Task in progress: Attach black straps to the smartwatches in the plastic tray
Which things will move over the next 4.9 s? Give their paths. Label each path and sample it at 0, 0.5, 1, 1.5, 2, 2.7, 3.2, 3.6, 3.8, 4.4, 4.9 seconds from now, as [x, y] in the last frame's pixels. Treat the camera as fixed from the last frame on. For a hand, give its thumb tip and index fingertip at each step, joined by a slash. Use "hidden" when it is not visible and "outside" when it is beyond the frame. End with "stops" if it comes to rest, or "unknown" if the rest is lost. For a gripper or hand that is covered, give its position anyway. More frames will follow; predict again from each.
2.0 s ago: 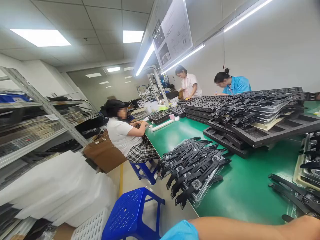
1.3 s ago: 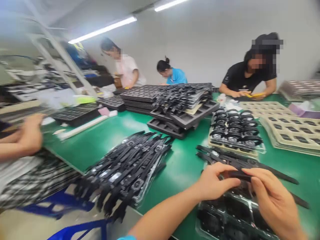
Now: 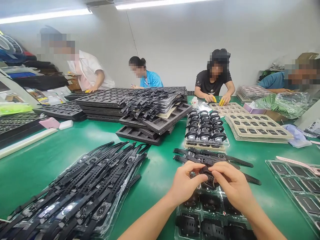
left hand: [206, 178]/[207, 169] [208, 179]/[209, 171] [207, 180]/[208, 172] [208, 180]/[207, 172] [208, 180]/[208, 171] [207, 180]/[208, 172] [207, 180]/[207, 171] [209, 181]/[206, 164] [207, 178]/[206, 169] [202, 174]/[206, 171] [205, 181]/[211, 180]
right hand: [214, 171]/[208, 172] [214, 170]/[209, 172] [213, 172]/[208, 174] [213, 173]/[209, 175] [213, 172]/[209, 177] [212, 174]/[207, 177] [211, 175]/[206, 177] [213, 169]/[209, 169] [214, 172]/[210, 170] [213, 170]/[208, 169] [207, 178]/[205, 174]

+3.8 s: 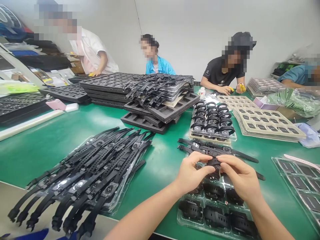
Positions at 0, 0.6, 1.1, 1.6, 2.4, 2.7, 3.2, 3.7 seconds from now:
black smartwatch with strap: [214, 167] [215, 167] [217, 170] [221, 171] [237, 175] [235, 175] [233, 175] [233, 175]
black smartwatch with strap: hidden hidden hidden hidden [222, 165] [222, 165] [225, 164] [231, 163]
left hand: [213, 169]/[212, 160] [208, 164]/[213, 162] [211, 171]/[217, 171] [210, 170]/[218, 171] [199, 153]/[201, 157] [199, 153]/[201, 157] [204, 159]/[207, 163] [206, 160]/[207, 164]
right hand: [220, 164]/[216, 162] [220, 162]/[215, 160] [213, 169]/[211, 165] [216, 170]/[221, 166] [234, 176]/[230, 177] [230, 179]/[227, 181] [230, 160]/[231, 160] [234, 162]/[240, 164]

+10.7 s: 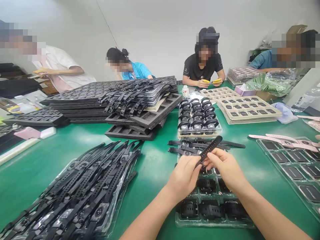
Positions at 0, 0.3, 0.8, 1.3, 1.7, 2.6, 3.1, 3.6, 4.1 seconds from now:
black smartwatch with strap: [203, 163] [202, 163] [198, 165] [199, 163] [204, 165] [208, 170] [205, 172] [206, 166] [203, 166]
left hand: [197, 167]/[203, 159] [197, 167]/[203, 163] [198, 163]/[201, 159] [196, 161]/[195, 153] [203, 170]/[202, 158] [207, 176]/[207, 166] [211, 179]/[205, 170] [202, 168]/[200, 161] [202, 169]/[200, 161]
right hand: [205, 152]/[205, 159] [205, 155]/[204, 161] [201, 164]/[196, 159] [200, 169]/[195, 155] [203, 163]/[206, 165] [211, 159]/[206, 150] [210, 158]/[204, 151] [213, 158]/[207, 161] [208, 162]/[200, 163]

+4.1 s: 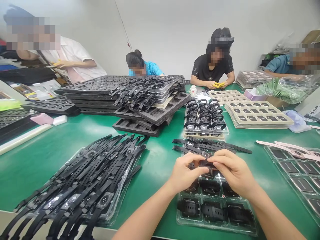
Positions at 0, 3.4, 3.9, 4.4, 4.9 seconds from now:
black smartwatch with strap: [210, 167] [209, 168] [210, 169] [209, 170] [233, 152]
left hand: [208, 169]/[206, 161] [207, 171]/[204, 169] [207, 173]/[201, 176] [208, 175]/[202, 177] [198, 161]/[204, 161]

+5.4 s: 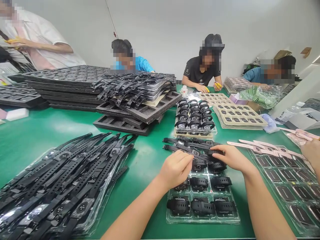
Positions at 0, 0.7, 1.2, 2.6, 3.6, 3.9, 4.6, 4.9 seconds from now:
black smartwatch with strap: [210, 143] [212, 142] [204, 153] [203, 162] [204, 166] [203, 165] [202, 166] [200, 166]
left hand: [190, 160]/[196, 161] [192, 162]/[197, 163] [196, 161]/[199, 150] [202, 172]/[202, 161] [201, 169]/[202, 161] [197, 160]/[197, 156] [204, 168]/[204, 161] [203, 167]/[204, 158]
right hand: [213, 153]/[210, 151] [216, 143]/[220, 146] [210, 152]/[215, 159] [199, 161]/[200, 164] [204, 157]/[206, 159] unknown

